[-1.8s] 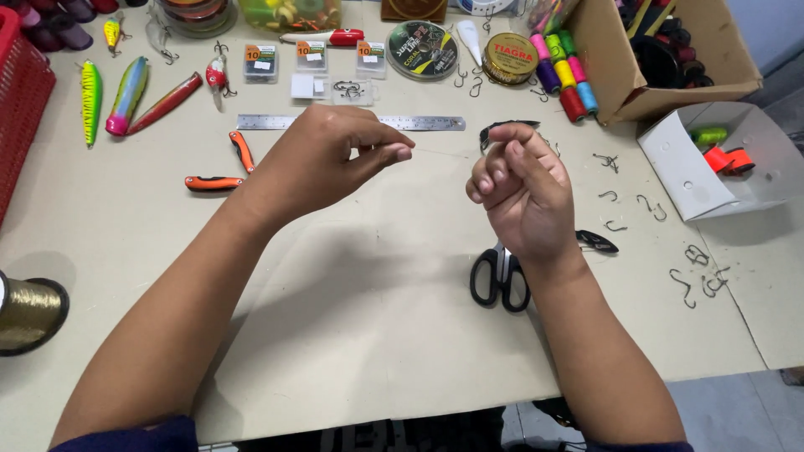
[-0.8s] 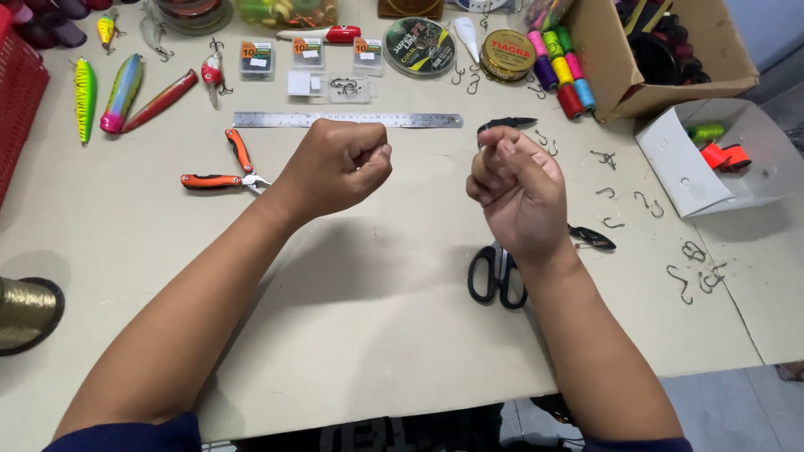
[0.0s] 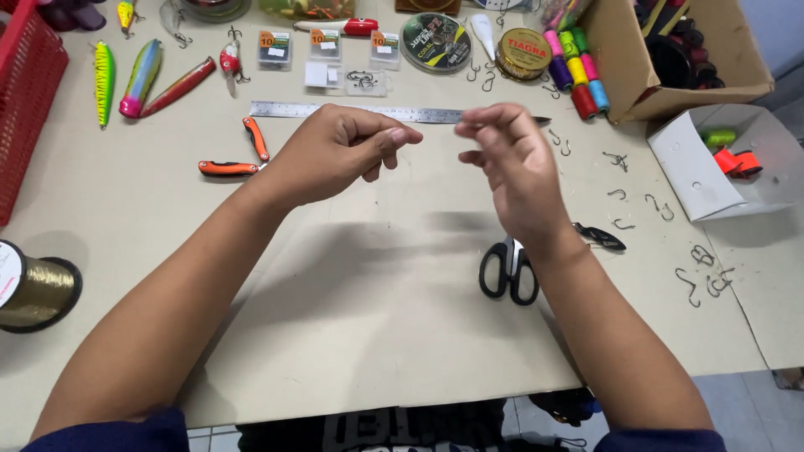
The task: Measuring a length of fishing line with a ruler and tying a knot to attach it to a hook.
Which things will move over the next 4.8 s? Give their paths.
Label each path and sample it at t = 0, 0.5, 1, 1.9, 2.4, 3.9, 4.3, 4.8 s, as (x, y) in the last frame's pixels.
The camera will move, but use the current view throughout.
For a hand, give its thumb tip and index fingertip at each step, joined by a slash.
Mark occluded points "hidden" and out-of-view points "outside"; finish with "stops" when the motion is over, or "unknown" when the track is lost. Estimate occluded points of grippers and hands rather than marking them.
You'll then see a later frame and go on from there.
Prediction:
thin clear fishing line: (437, 136) (404, 140) (428, 141) (431, 157) (412, 150) (422, 149) (416, 173) (414, 161)
left hand: (403, 133)/(415, 141) (404, 129)/(422, 130) (392, 126)/(407, 105) (372, 166)/(379, 160) (394, 143)/(395, 156) (386, 142)/(395, 146) (408, 177)/(416, 184) (405, 167)/(418, 131)
right hand: (484, 132)/(476, 114) (402, 160)/(387, 137) (448, 146)/(435, 141) (487, 159)/(482, 159) (430, 161)/(432, 155) (490, 166)/(467, 170) (430, 172)/(456, 96) (424, 167)/(458, 88)

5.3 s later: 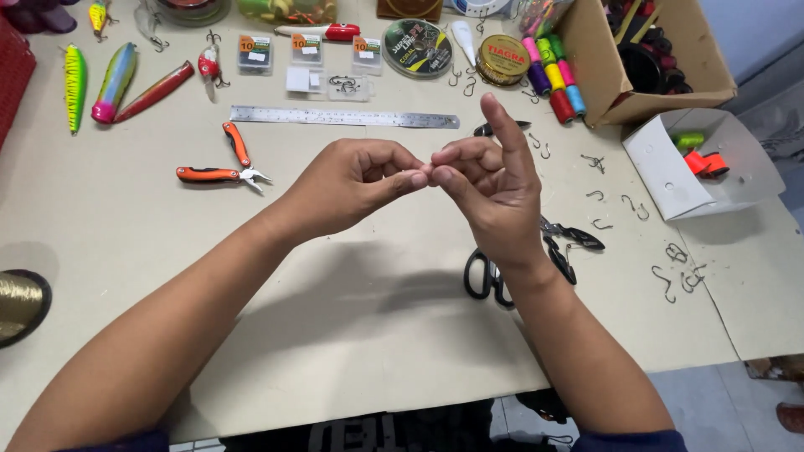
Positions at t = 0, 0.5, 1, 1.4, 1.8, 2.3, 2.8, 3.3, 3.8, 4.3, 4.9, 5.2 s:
thin clear fishing line: (428, 175) (425, 164) (401, 148) (411, 153) (407, 160) (406, 144) (409, 143) (414, 147) (413, 180) (418, 181) (419, 176) (420, 175)
left hand: (426, 175)/(423, 188) (414, 170)/(411, 182) (398, 138)/(406, 146) (396, 139)/(401, 148) (374, 151)/(380, 155) (372, 137)/(367, 147) (363, 132)/(366, 134) (384, 125)/(387, 146) (408, 161)/(414, 171) (406, 183)/(411, 194) (408, 169)/(413, 183) (407, 172)/(412, 183)
right hand: (441, 173)/(489, 100) (446, 146)/(484, 72) (395, 173)/(401, 142) (423, 165)/(419, 169) (435, 169)/(431, 174) (464, 145)/(450, 156) (451, 157)/(447, 157) (446, 164)/(442, 162) (417, 187)/(413, 188) (422, 178)/(420, 172) (430, 179)/(428, 173) (421, 188)/(426, 147)

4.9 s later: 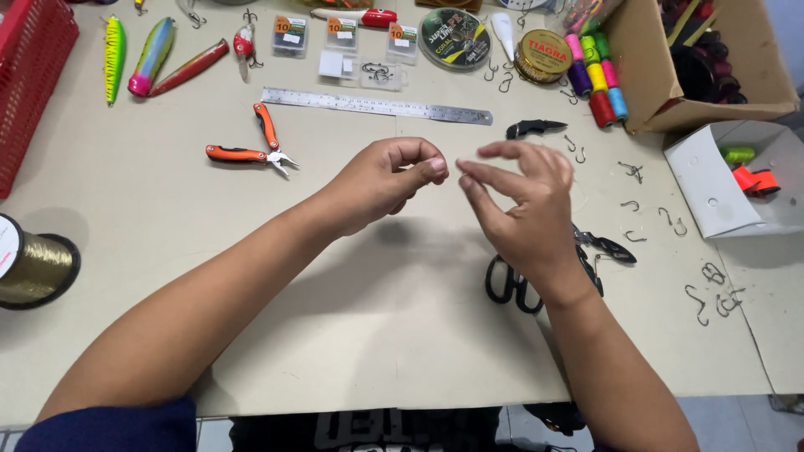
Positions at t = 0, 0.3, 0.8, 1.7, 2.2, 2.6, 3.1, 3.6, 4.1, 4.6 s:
thin clear fishing line: (452, 171) (454, 169) (452, 174) (454, 179) (459, 184) (451, 183) (452, 179) (452, 180) (462, 184) (455, 181)
left hand: (442, 163)/(445, 177) (439, 166)/(443, 177) (444, 165)/(448, 177) (444, 171)/(449, 183) (448, 181)/(454, 178) (443, 179)/(450, 180) (439, 174)/(441, 178) (440, 168)/(448, 170) (455, 187)/(466, 169) (444, 182)/(456, 179)
right hand: (464, 174)/(462, 168) (456, 183)/(466, 140) (465, 178)/(457, 160) (462, 186)/(451, 182) (467, 176)/(458, 190) (461, 178)/(458, 191) (468, 178)/(456, 186) stops

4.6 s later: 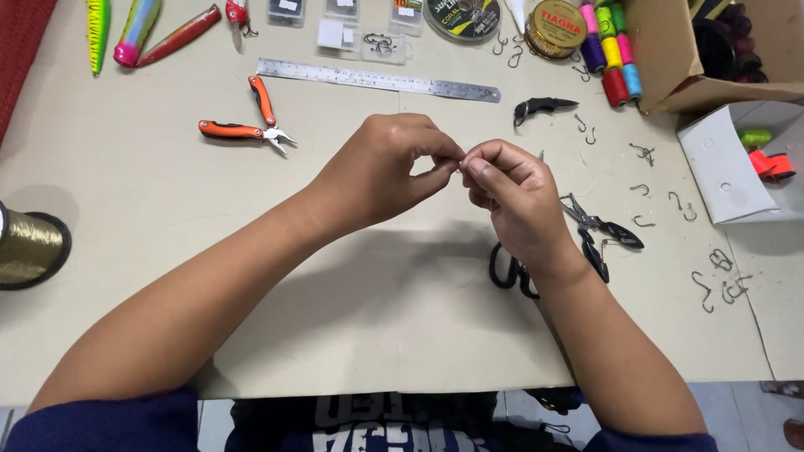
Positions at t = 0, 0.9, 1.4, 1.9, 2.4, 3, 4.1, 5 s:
thin clear fishing line: (461, 163) (464, 176) (459, 174) (461, 172) (446, 189) (468, 165) (464, 156) (470, 157)
left hand: (449, 163)/(463, 160) (459, 168)/(460, 170) (459, 164)/(460, 179) (460, 157)/(464, 165) (462, 162)/(461, 173) (459, 156)/(465, 150) (450, 149)/(452, 148) (454, 152)/(459, 152)
right hand: (474, 161)/(463, 165) (475, 169)/(466, 184) (477, 170)/(465, 181) (481, 166)/(471, 183) (484, 166)/(471, 180) (490, 153)/(476, 169) (469, 157)/(472, 147) (481, 157)/(494, 152)

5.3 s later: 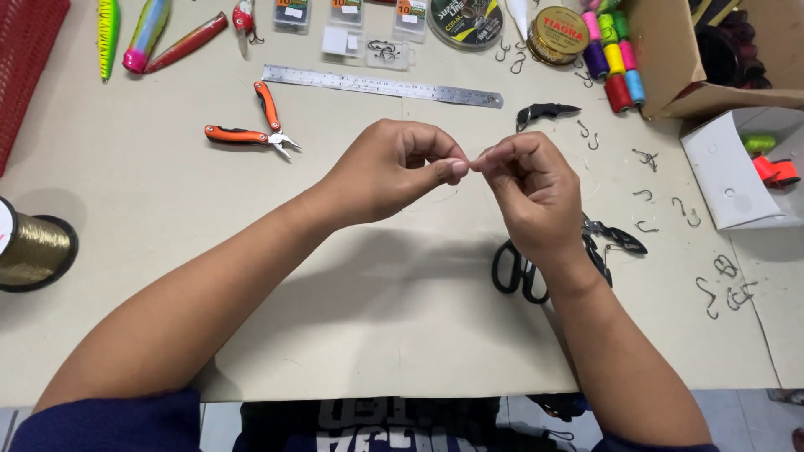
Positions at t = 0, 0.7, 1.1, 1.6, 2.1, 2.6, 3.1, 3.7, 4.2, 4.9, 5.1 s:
right hand: (486, 158)/(489, 157) (485, 168)/(473, 162) (493, 155)/(483, 157) (483, 166)/(480, 136) (483, 173)/(476, 166) (494, 181)/(485, 179) (496, 177)/(484, 175) (494, 161)/(487, 158) (492, 159)/(501, 152) (493, 164)/(475, 163) (492, 168)/(475, 164)

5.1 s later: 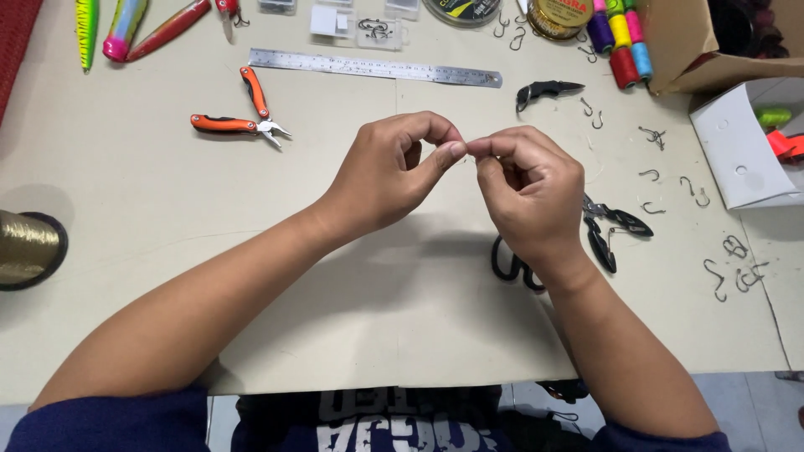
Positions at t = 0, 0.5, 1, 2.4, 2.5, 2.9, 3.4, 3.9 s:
right hand: (488, 151)/(470, 146) (473, 158)/(470, 151) (466, 163)/(466, 155) (475, 167)/(474, 163) (477, 163)/(475, 160) (476, 160)/(474, 157) (477, 157)/(478, 160) (467, 157)/(463, 159)

